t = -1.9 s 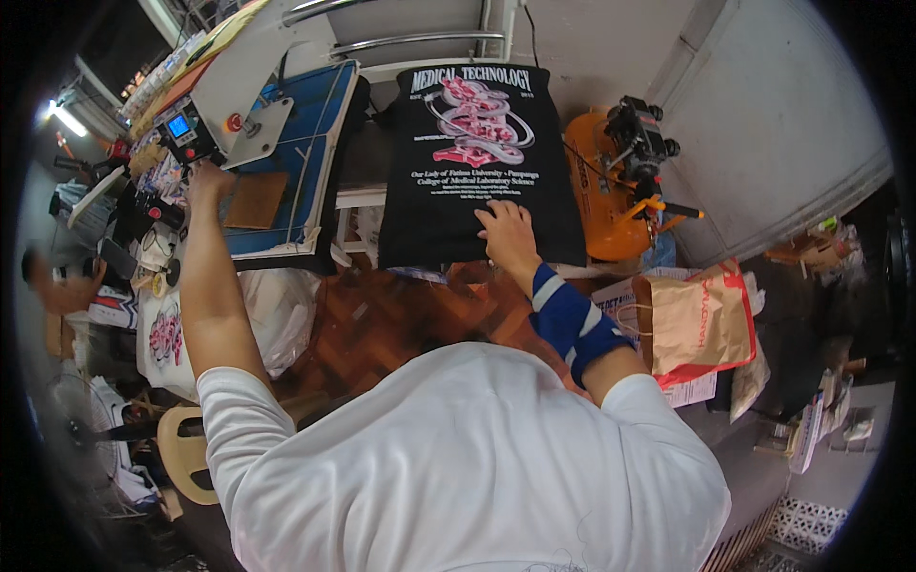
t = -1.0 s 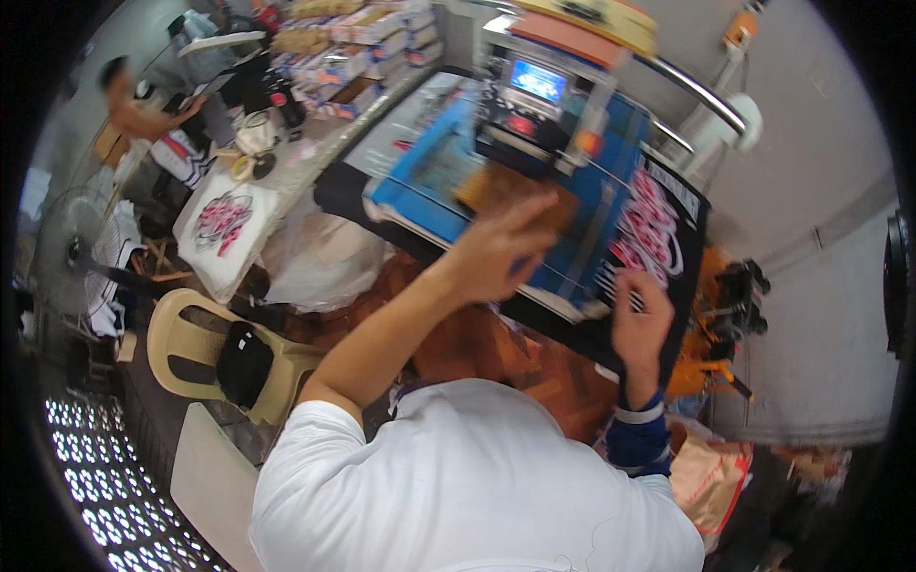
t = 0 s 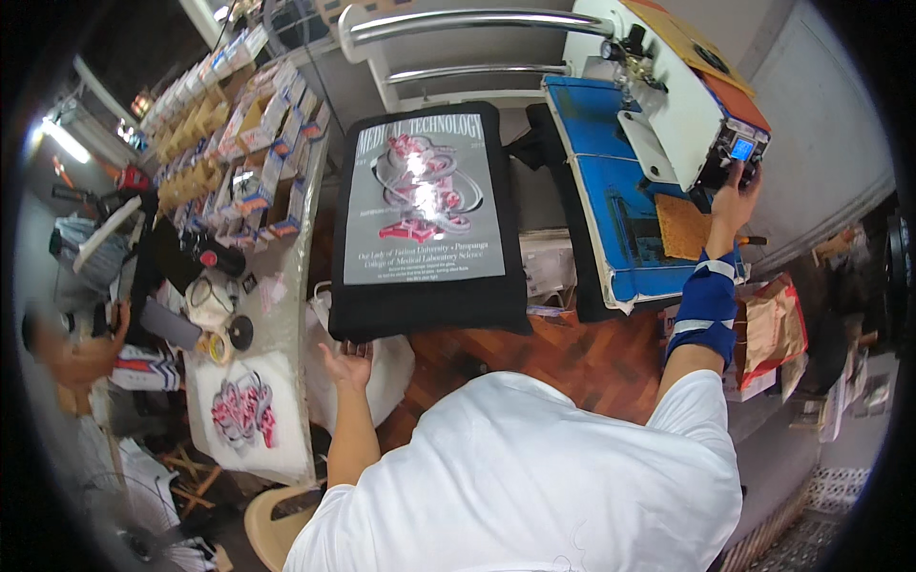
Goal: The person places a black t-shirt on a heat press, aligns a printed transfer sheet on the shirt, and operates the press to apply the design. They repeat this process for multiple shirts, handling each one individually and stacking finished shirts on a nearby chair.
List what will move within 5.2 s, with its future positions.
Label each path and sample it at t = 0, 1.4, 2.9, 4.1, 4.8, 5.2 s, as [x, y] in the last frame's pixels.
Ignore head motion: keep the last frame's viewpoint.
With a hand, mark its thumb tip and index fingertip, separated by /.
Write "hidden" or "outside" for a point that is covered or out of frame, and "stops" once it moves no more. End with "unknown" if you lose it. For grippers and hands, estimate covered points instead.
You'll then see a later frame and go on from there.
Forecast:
black printed t-shirt: [426, 214] outside outside outside hidden hidden
plain black t-shirt: [358, 508] [358, 508] [358, 508] [505, 394] [507, 408] [485, 363]

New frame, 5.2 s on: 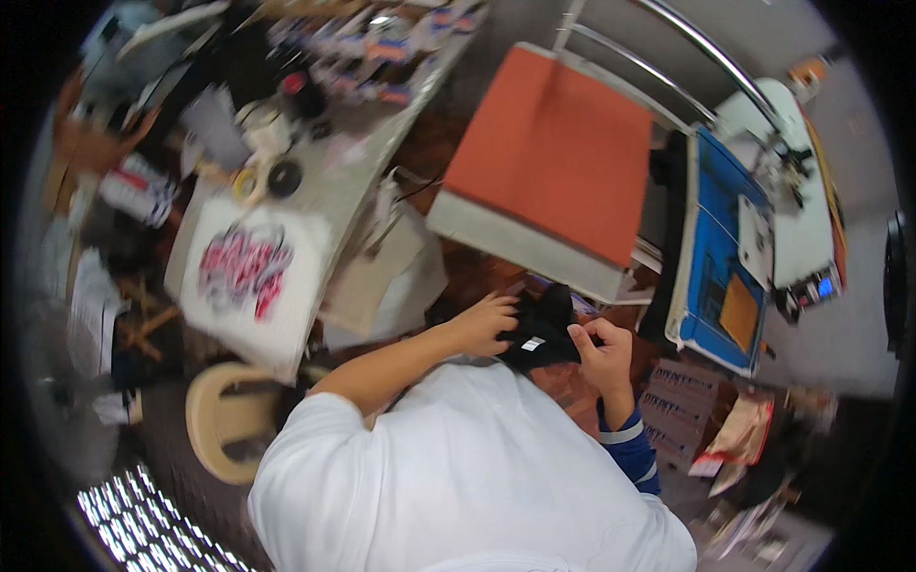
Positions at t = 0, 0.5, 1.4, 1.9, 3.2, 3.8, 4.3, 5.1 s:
plain black t-shirt: [537, 329] [519, 339] [525, 278] [563, 174] [549, 171] [552, 178] [544, 182] [537, 191]
left hand: [504, 347]/[511, 334] [474, 316]/[487, 286] [392, 193]/[401, 184] [411, 44]/[404, 39] [558, 78]/[554, 62] [441, 185]/[432, 170] [403, 174]/[408, 179] [405, 186]/[411, 191]
right hand: [565, 333]/[576, 339] [601, 355]/[607, 346] [667, 330]/[666, 321] [745, 235]/[743, 237] [586, 89]/[601, 86] [620, 272]/[633, 265] [625, 272]/[617, 273] [635, 293]/[627, 290]

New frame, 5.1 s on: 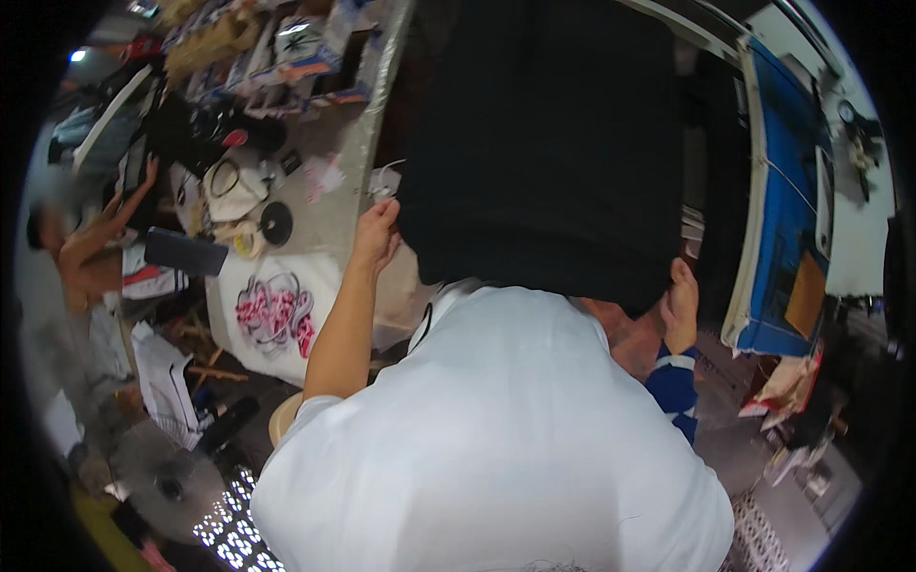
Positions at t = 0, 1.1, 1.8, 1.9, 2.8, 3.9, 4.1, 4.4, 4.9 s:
plain black t-shirt: [544, 157] [559, 125] [558, 121] [556, 121] [557, 126] [554, 139] stops
small pink logo transfer: hidden hidden hidden hidden hidden hidden hidden [325, 182] [344, 154]
left hand: [391, 203]/[402, 201] [429, 21]/[454, 24] [422, 25]/[421, 9] [429, 22]/[425, 3] [430, 147]/[442, 152] [417, 221]/[416, 212] [318, 195]/[310, 200] [325, 193]/[311, 203] [346, 157]/[338, 150]
right hand: [674, 259]/[666, 251] [680, 75]/[665, 73] [679, 76]/[679, 78] [689, 79]/[688, 81] [661, 204]/[655, 214] [610, 313]/[610, 304] [600, 265]/[598, 262] [602, 258]/[600, 256] [596, 232]/[595, 230]

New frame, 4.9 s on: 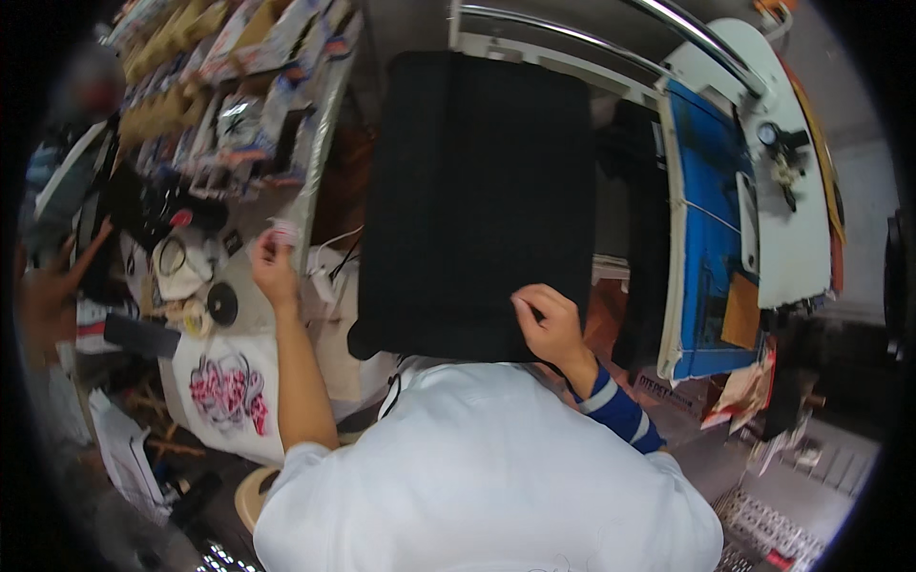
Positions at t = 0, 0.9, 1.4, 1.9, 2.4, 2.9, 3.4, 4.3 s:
plain black t-shirt: [479, 207] [489, 198] [496, 191] [496, 191] [496, 191] [496, 191] [496, 191] [478, 207]
small pink logo transfer: [282, 233] [553, 171] [535, 128] [538, 121] [533, 129] stops
left hand: [284, 237]/[276, 229] [484, 82]/[491, 80] [533, 77]/[544, 68] [523, 142]/[524, 119] [513, 146]/[517, 127] stops
right hand: [520, 302]/[519, 300] [568, 181]/[574, 177] [553, 132]/[563, 123] [551, 142]/[565, 127] [552, 148]/[559, 133] [550, 149]/[555, 135] [552, 149]/[554, 136] [588, 136]/[582, 140]

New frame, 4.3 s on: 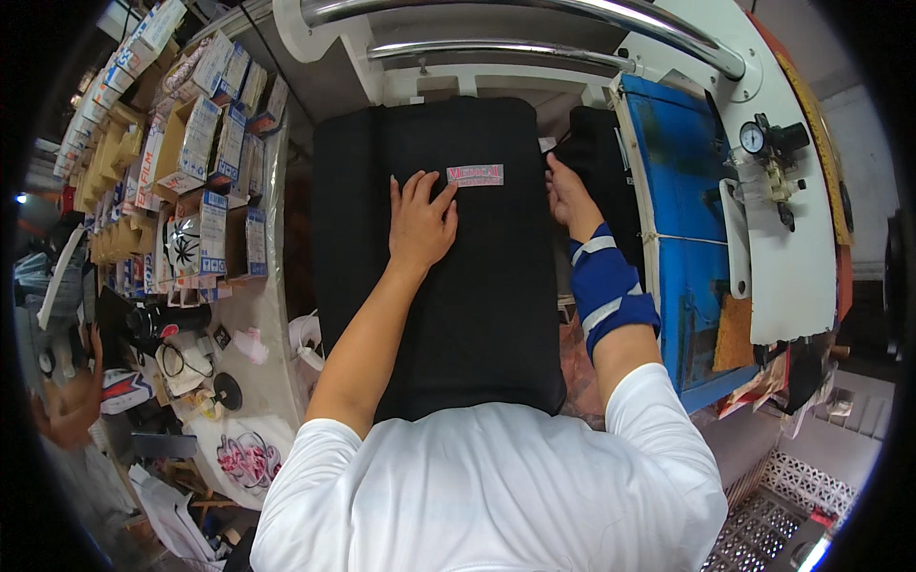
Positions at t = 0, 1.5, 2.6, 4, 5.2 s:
blue and white heat press head: [726, 236] [726, 236] [714, 245] [472, 319] [472, 319]
black printed t-shirt: [607, 179] [607, 179] [607, 179] [607, 179] outside
plain black t-shirt: [444, 257] [445, 402] stops
left hand: [452, 204]/[453, 183] [445, 180]/[442, 172] [441, 184]/[441, 168] [489, 433]/[488, 426] outside
right hand: [543, 158]/[538, 161] [504, 178]/[512, 172] [748, 322]/[756, 323] [704, 338]/[712, 333] unknown

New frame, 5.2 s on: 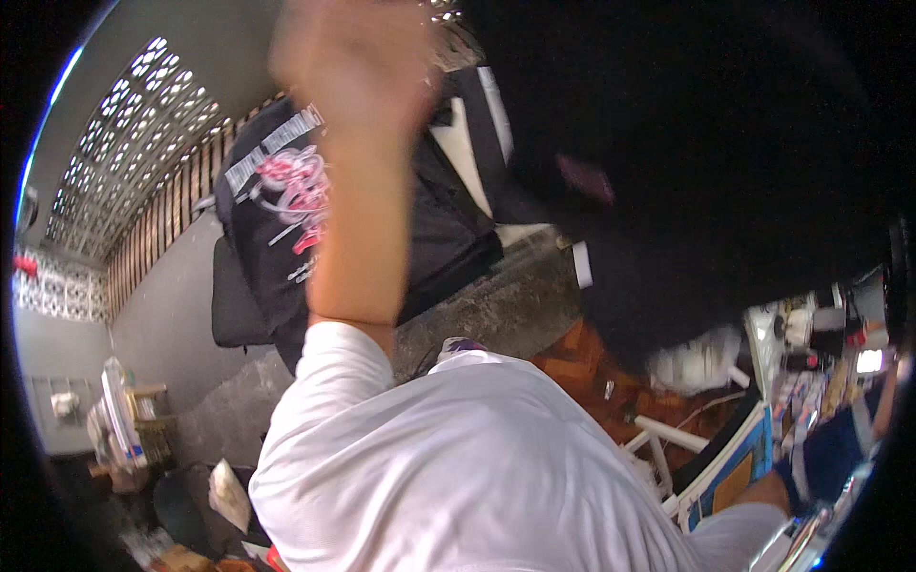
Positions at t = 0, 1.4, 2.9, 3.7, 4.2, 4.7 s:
black printed t-shirt: [687, 172] [431, 105] stops
black printed t-shirt: [487, 136] [487, 136] [487, 136] [487, 136] [546, 135] [686, 181]
large clear transfer film: [495, 112] [495, 112] [706, 319] [734, 311] hidden hidden
left hand: outside [502, 183]/[496, 162] [551, 170]/[547, 148] [555, 174]/[547, 148] [447, 115]/[426, 126] [643, 170]/[654, 168]
right hand: [889, 283]/[878, 263] [524, 179]/[511, 170] [662, 392]/[665, 395] [667, 334]/[670, 340] [609, 360]/[610, 361] [645, 182]/[644, 193]

